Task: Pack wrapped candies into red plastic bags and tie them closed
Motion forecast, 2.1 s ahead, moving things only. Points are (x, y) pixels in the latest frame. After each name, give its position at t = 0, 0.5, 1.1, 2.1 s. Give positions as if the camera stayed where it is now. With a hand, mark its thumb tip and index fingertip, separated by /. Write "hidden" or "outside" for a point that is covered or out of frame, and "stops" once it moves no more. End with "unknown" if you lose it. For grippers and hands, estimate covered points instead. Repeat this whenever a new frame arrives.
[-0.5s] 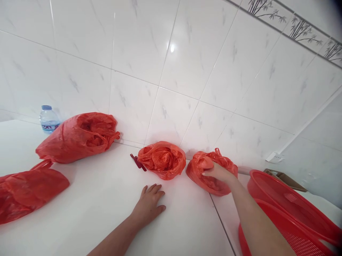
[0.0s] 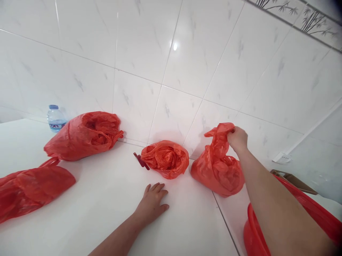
red plastic bag: (220, 139) (203, 166) (167, 224) (182, 242)
left hand: (165, 208)/(168, 196) (166, 197)/(160, 175) (159, 210)/(154, 214) (142, 254)/(143, 236)

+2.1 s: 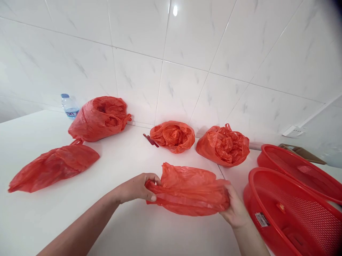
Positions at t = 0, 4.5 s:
red plastic bag: (190, 192) (181, 190)
left hand: (159, 197)/(159, 187) (152, 186)/(154, 178)
right hand: (219, 182)/(216, 184) (251, 180)/(250, 178)

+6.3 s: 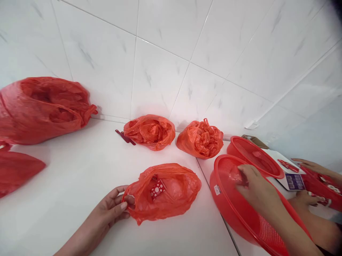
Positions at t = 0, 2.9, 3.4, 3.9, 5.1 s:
red plastic bag: (163, 192) (162, 193) (162, 192) (163, 193) (175, 177)
red candy with gold print: (236, 177) (172, 179) (172, 179) (172, 179) hidden
left hand: (129, 200)/(135, 189) (130, 203)/(136, 191) (127, 203)/(132, 189) (129, 202)/(134, 189) (155, 164)/(155, 162)
right hand: (240, 184)/(237, 176) (231, 184)/(231, 182) unknown

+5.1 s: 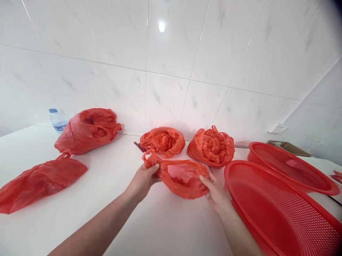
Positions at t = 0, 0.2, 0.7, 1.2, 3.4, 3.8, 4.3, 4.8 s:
red plastic bag: (181, 178) (180, 175) (167, 172) (163, 171) (166, 169) (167, 170) stops
left hand: (161, 165)/(163, 164) (155, 163)/(156, 163) (133, 154)/(135, 151) (128, 142)/(131, 146) (158, 162)/(158, 170) (158, 161)/(157, 162) (153, 160)/(154, 161) (156, 166)/(164, 159)
right hand: (200, 175)/(197, 170) (206, 175)/(205, 173) (206, 156)/(205, 155) unknown

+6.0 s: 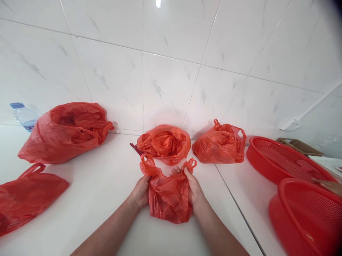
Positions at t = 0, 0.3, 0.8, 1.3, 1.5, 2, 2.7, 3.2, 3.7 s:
red plastic bag: (169, 196) (169, 199) (170, 208) (171, 210) (170, 207) (170, 209) (170, 211) (171, 210) (176, 188)
left hand: (159, 173)/(159, 177) (158, 172)/(159, 179) (172, 184)/(173, 187) (171, 183)/(174, 185) (163, 172)/(167, 189) (161, 173)/(165, 176) (169, 183)/(175, 181) (168, 181)/(174, 180) (148, 167)/(151, 175)
right hand: (184, 167)/(181, 173) (191, 165)/(173, 174) (165, 184)/(160, 179) (168, 177)/(166, 183) (174, 177)/(165, 187) (165, 192)/(163, 170) (169, 182)/(168, 183) (178, 174)/(175, 175) (203, 176)/(200, 173)

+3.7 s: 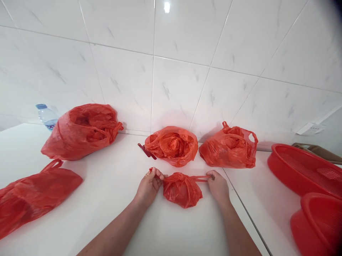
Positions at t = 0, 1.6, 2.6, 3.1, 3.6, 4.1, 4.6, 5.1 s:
red plastic bag: (182, 190) (12, 244) outside stops
red plastic bag: hidden hidden hidden (245, 142) (217, 167) (179, 201) (167, 187) (178, 201)
left hand: (156, 167)/(158, 175) (66, 210)/(48, 189) unknown
right hand: (211, 179)/(207, 176) (213, 172)/(211, 171) unknown

